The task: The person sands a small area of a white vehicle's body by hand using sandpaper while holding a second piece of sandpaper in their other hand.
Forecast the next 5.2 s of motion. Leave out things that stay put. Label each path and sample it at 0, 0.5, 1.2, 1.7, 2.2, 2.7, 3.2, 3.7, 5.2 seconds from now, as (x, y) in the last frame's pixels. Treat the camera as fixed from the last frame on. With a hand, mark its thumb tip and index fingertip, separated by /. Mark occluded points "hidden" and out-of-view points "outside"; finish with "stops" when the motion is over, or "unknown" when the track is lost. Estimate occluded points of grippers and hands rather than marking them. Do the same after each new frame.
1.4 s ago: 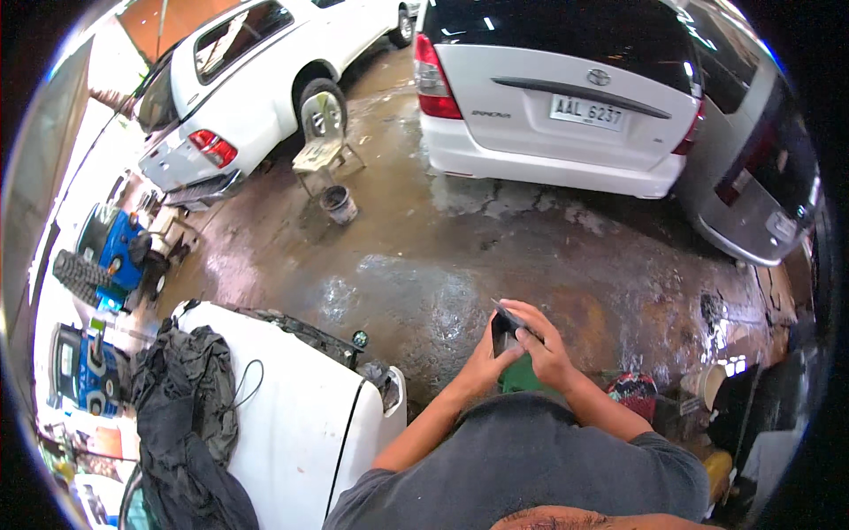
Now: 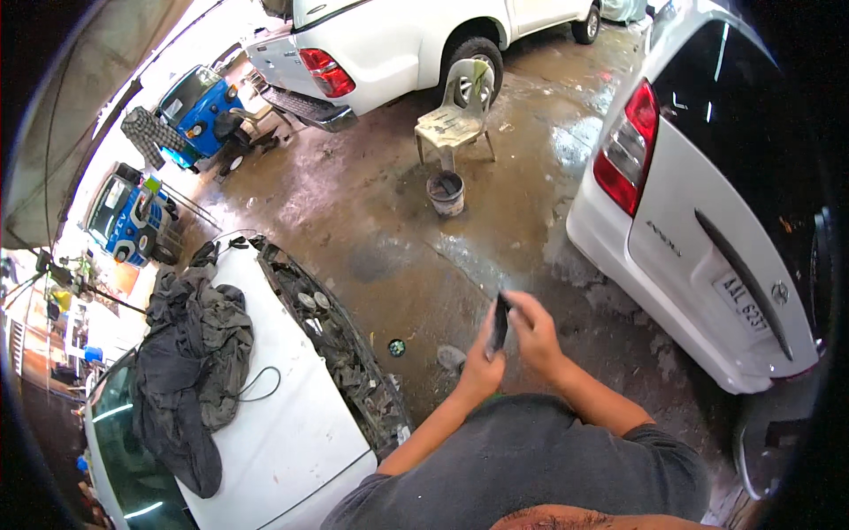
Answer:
light gray sandpaper sheet: (494, 329) (421, 222) (432, 196) (442, 173) (447, 146) (457, 140) (472, 152) (476, 122) (481, 157)
dark gray sandpaper sheet: (503, 319) (413, 238) (466, 139) (484, 124) (464, 148) (489, 143) (508, 150) (510, 132) (513, 152)
left hand: (496, 350)/(490, 305) (435, 256)/(424, 220) (418, 200)/(424, 196) (444, 183)/(443, 183) (450, 149)/(444, 142) (459, 162)/(464, 170) (429, 152)/(434, 160) (442, 170)/(445, 171) (440, 156)/(445, 163)
right hand: (507, 326)/(500, 303) (428, 238)/(420, 221) (464, 151)/(450, 130) (486, 113)/(480, 110) (460, 130)/(458, 127) (481, 122)/(473, 128) (488, 130)/(484, 137) (503, 111)/(498, 116) (497, 139)/(493, 144)

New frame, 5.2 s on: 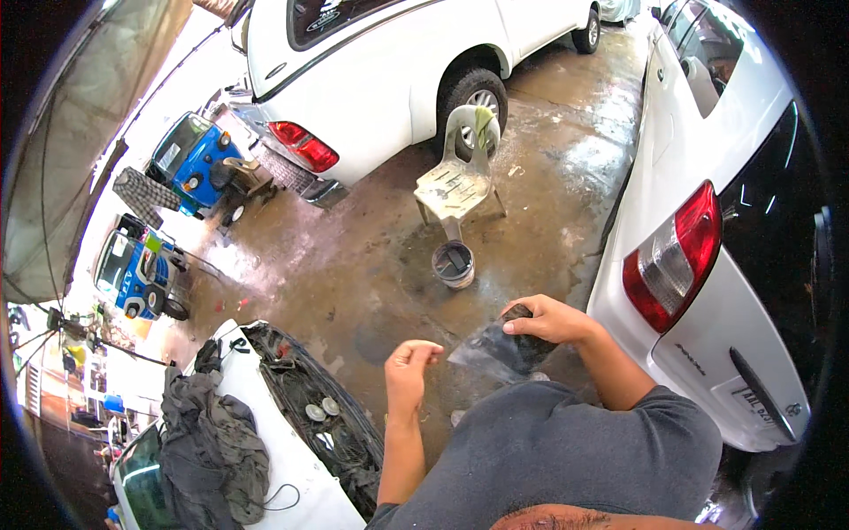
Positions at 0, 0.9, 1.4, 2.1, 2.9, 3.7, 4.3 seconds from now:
light gray sandpaper sheet: (483, 354) (438, 338) (409, 337) (360, 386) (364, 444) outside outside
dark gray sandpaper sheet: (525, 343) (503, 269) (414, 398) (368, 363) (352, 381) (403, 527) outside
left hand: (432, 346)/(438, 352) (453, 363)/(432, 322) (430, 360)/(403, 331) (341, 384)/(326, 376) (382, 445)/(350, 438) outside outside
right hand: (505, 329)/(501, 322) (507, 277)/(504, 258) (430, 386)/(401, 375) (373, 367)/(368, 361) (335, 368)/(333, 358) (381, 524)/(383, 526) outside

